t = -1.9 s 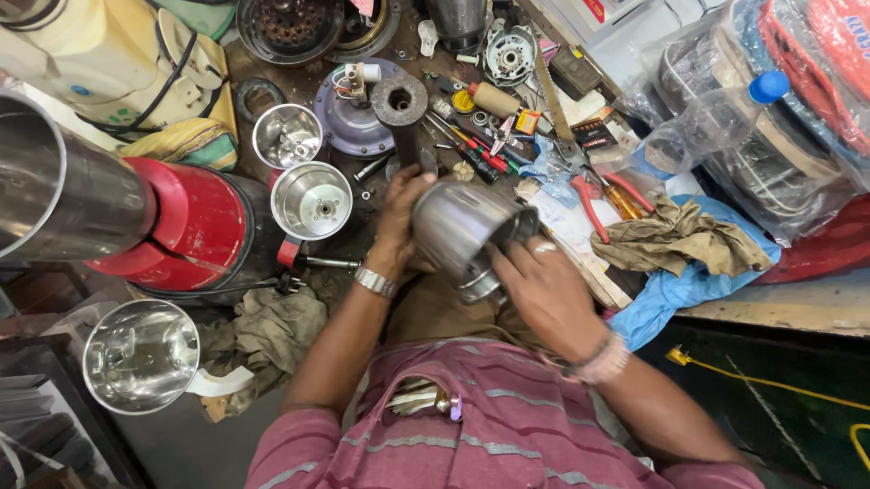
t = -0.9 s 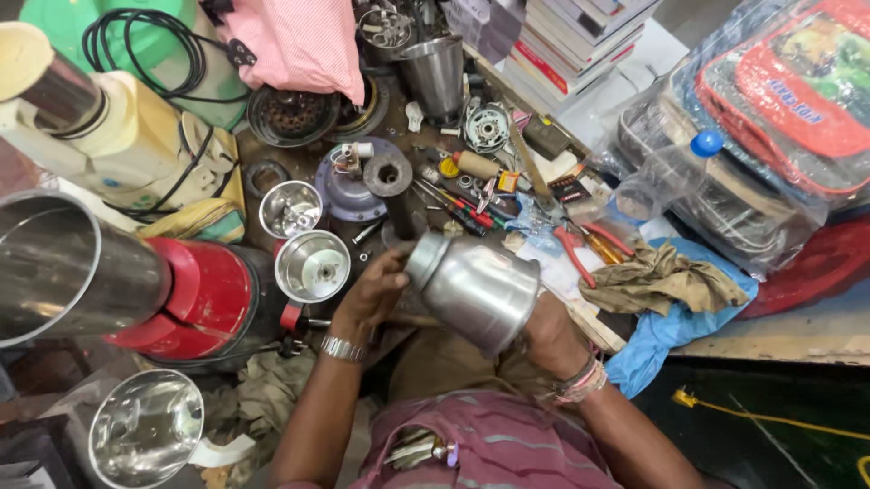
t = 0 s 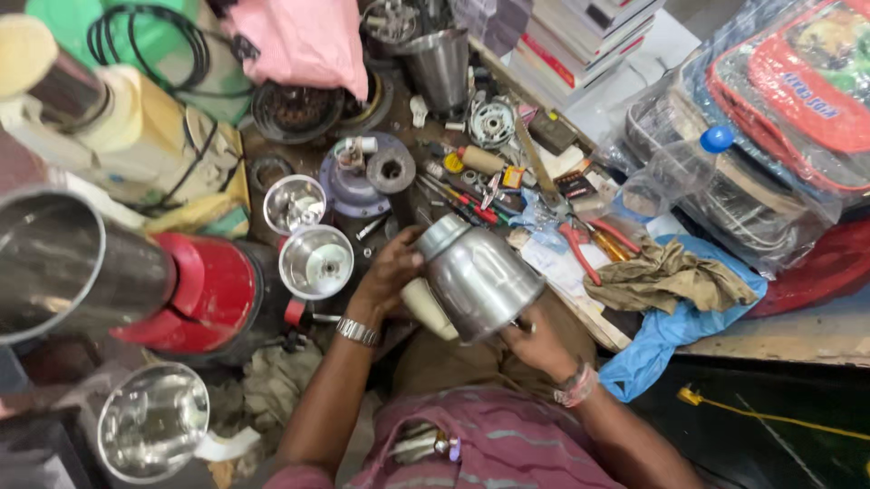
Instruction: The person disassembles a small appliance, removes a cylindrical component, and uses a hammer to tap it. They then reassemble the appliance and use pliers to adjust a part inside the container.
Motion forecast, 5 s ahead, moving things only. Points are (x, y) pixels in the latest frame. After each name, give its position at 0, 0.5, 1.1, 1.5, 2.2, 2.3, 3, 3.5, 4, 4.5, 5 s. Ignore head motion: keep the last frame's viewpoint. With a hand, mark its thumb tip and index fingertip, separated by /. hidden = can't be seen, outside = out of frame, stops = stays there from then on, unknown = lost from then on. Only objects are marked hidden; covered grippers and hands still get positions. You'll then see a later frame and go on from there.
steel mixer jar with cream handle: (476, 278) (454, 318) (438, 279) (439, 274) (453, 283) (438, 284) (410, 290) (411, 270) (444, 260) (445, 267) (451, 269)
long steel rod tool: (522, 323) (498, 313) (461, 297) (426, 283) (460, 304) (464, 303) (449, 212) (428, 205) stops
left hand: (413, 261)/(429, 231) (392, 284)/(427, 238) (388, 245)/(416, 241) (384, 240)/(411, 234) (397, 246)/(421, 246) (383, 248)/(408, 244) (377, 266)/(403, 254) (364, 259)/(388, 247) (389, 243)/(423, 235) (388, 242)/(420, 238) (395, 241)/(427, 237)
right hand: (502, 318)/(496, 309) (487, 306)/(463, 295) (479, 303)/(474, 297) (469, 297)/(452, 285) (503, 337)/(479, 317) (550, 361)/(510, 329) (479, 250)/(472, 230) (488, 190)/(491, 178) (444, 276)/(443, 264) (438, 278)/(443, 269) (445, 278)/(437, 261)

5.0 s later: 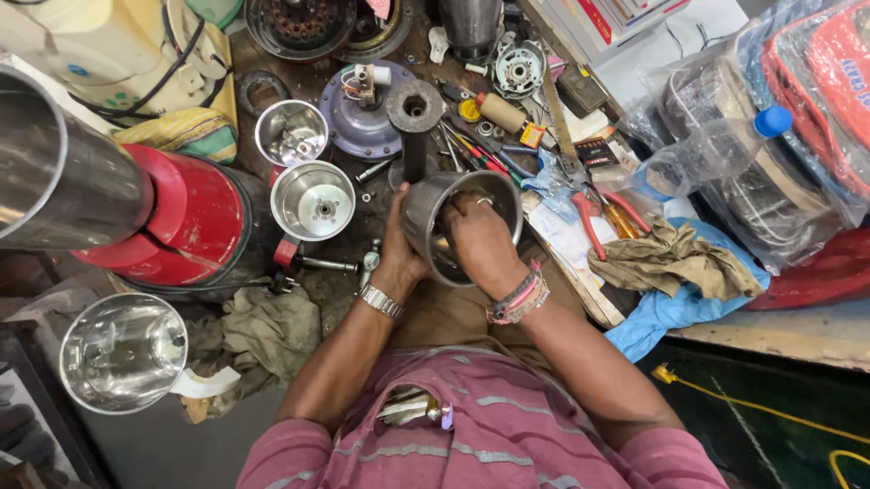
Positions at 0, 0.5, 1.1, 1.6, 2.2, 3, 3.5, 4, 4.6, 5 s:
steel mixer jar with cream handle: (459, 224) (460, 221) (477, 237) (480, 244) (453, 212) (479, 234) (503, 246) (495, 253) (484, 255) (479, 257)
left hand: (403, 185)/(438, 185) (401, 181)/(429, 179) (422, 196)/(432, 171) (429, 205)/(438, 172) (395, 185)/(422, 181) (424, 191)/(426, 179) (501, 249)/(441, 188) (460, 221)/(418, 168) (442, 227)/(405, 176) (433, 214)/(402, 178)
right hand: (454, 232)/(448, 213) (459, 243)/(474, 206) (446, 238)/(444, 211) (446, 244)/(439, 217) (510, 239)/(514, 222) (452, 243)/(458, 215) (451, 236)/(461, 210) (457, 257)/(465, 231) (441, 266)/(451, 240) (445, 266)/(455, 241)

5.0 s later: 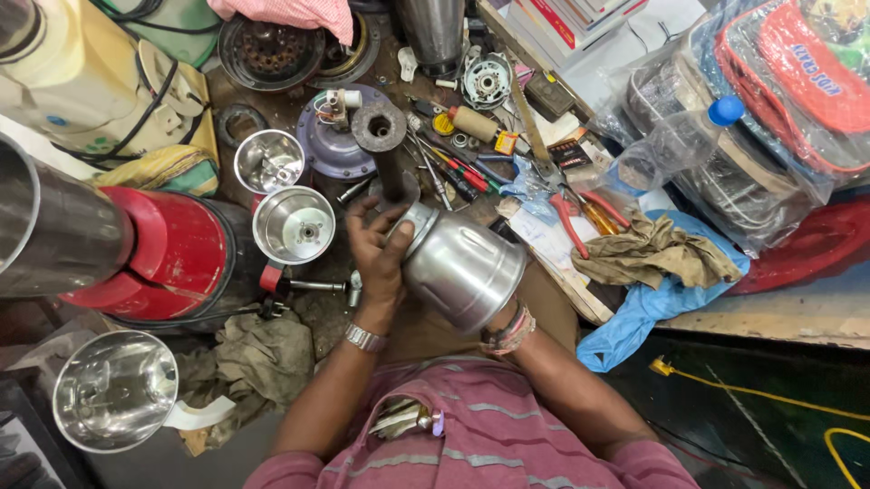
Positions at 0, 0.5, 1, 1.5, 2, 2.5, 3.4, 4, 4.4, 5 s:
steel mixer jar with cream handle: (458, 268) (461, 270) (461, 261) (402, 256) (392, 256) (393, 250) (439, 231) (459, 270) (445, 287) (444, 285)
long steel rod tool: (430, 171) (430, 171) (430, 171) (430, 171) (430, 171) (494, 171) (446, 259) (509, 308) hidden hidden
small steel mixer blade with shaft: hidden hidden hidden (492, 200) (498, 206) (506, 214) stops
left hand: (407, 230)/(377, 198) (410, 236)/(379, 203) (410, 228)/(388, 214) (361, 229)/(385, 226) (370, 227)/(399, 224) (347, 229)/(376, 223) (379, 195)/(405, 193) (400, 234)/(409, 193) (395, 256)/(412, 204) (370, 263)/(400, 190)
right hand: (427, 280)/(434, 254) (424, 281)/(430, 255) (437, 283)/(447, 256) (483, 207)/(499, 189) (452, 224)/(445, 207) (523, 200)/(524, 194) (518, 311)/(493, 271) (489, 298)/(483, 265) (470, 300)/(465, 283) (468, 318)/(453, 291)

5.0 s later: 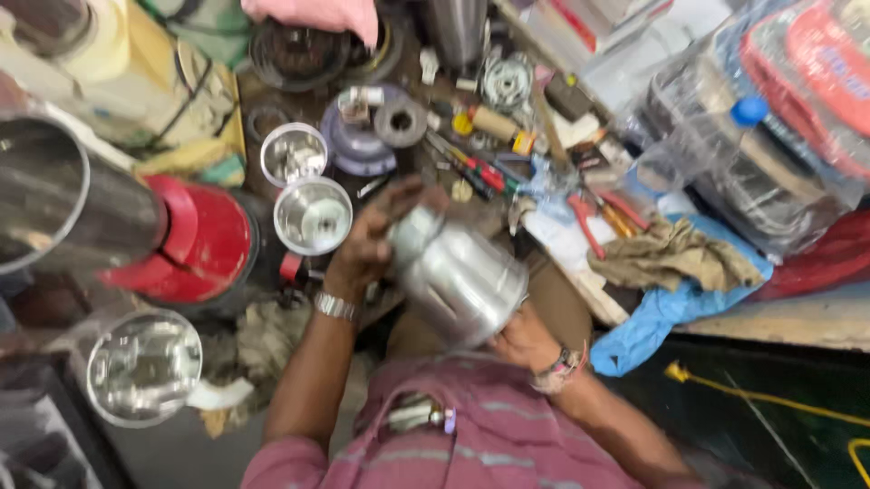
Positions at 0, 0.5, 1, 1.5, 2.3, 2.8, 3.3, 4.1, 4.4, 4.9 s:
steel mixer jar with cream handle: (455, 278) (452, 268) (446, 250) (446, 248) (446, 252) (422, 267) (404, 254) (389, 261) (396, 256) (404, 246)
long steel rod tool: hidden hidden (489, 287) (479, 258) (477, 275) (597, 296) (461, 134) (462, 120) stops
small steel mixer blade with shaft: (519, 211) (519, 211) (519, 211) (519, 211) (519, 211) (519, 211) (517, 214) (515, 218) (480, 222) (477, 215)
left hand: (384, 252)/(414, 184) (403, 227)/(405, 184) (397, 209)/(398, 171) (395, 202)/(412, 200) (399, 209)/(417, 208) (383, 219)/(407, 224) (381, 226)/(412, 221) (359, 238)/(386, 229) stops
right hand: (478, 313)/(464, 285) (472, 298)/(463, 281) (482, 286)/(473, 277) (486, 282)/(486, 282) (491, 273)/(475, 261) (631, 356)/(594, 311) (493, 174)/(478, 158) (511, 223)/(518, 228) (487, 232)/(498, 224) (483, 211)/(479, 201)

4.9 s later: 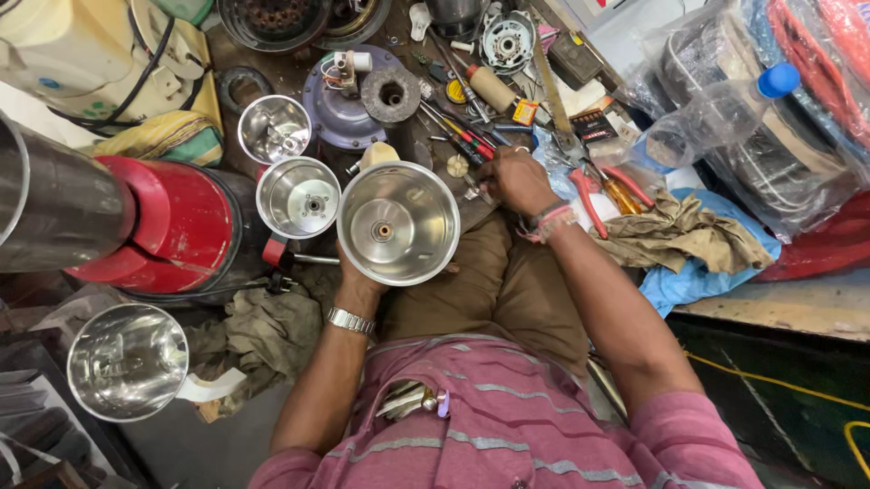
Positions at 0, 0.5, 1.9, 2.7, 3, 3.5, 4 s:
steel mixer jar with cream handle: (398, 223) (430, 228) (466, 241) (421, 232) (431, 236) (452, 215) (438, 191)
small steel mixer blade with shaft: (477, 190) (433, 227) hidden (404, 234) (408, 234) (438, 223) (430, 211)
left hand: (351, 214)/(378, 202) (370, 208)/(403, 201) (408, 196)/(434, 198) (370, 208)/(401, 201) (379, 212)/(408, 209) (389, 212)/(385, 201) (409, 268)/(373, 230)
right hand: (483, 185)/(479, 174) (456, 239)/(454, 218) (457, 246)/(448, 235) (483, 221)/(504, 232) (471, 249)/(471, 217) (477, 237)/(481, 211) (465, 275)/(453, 256)

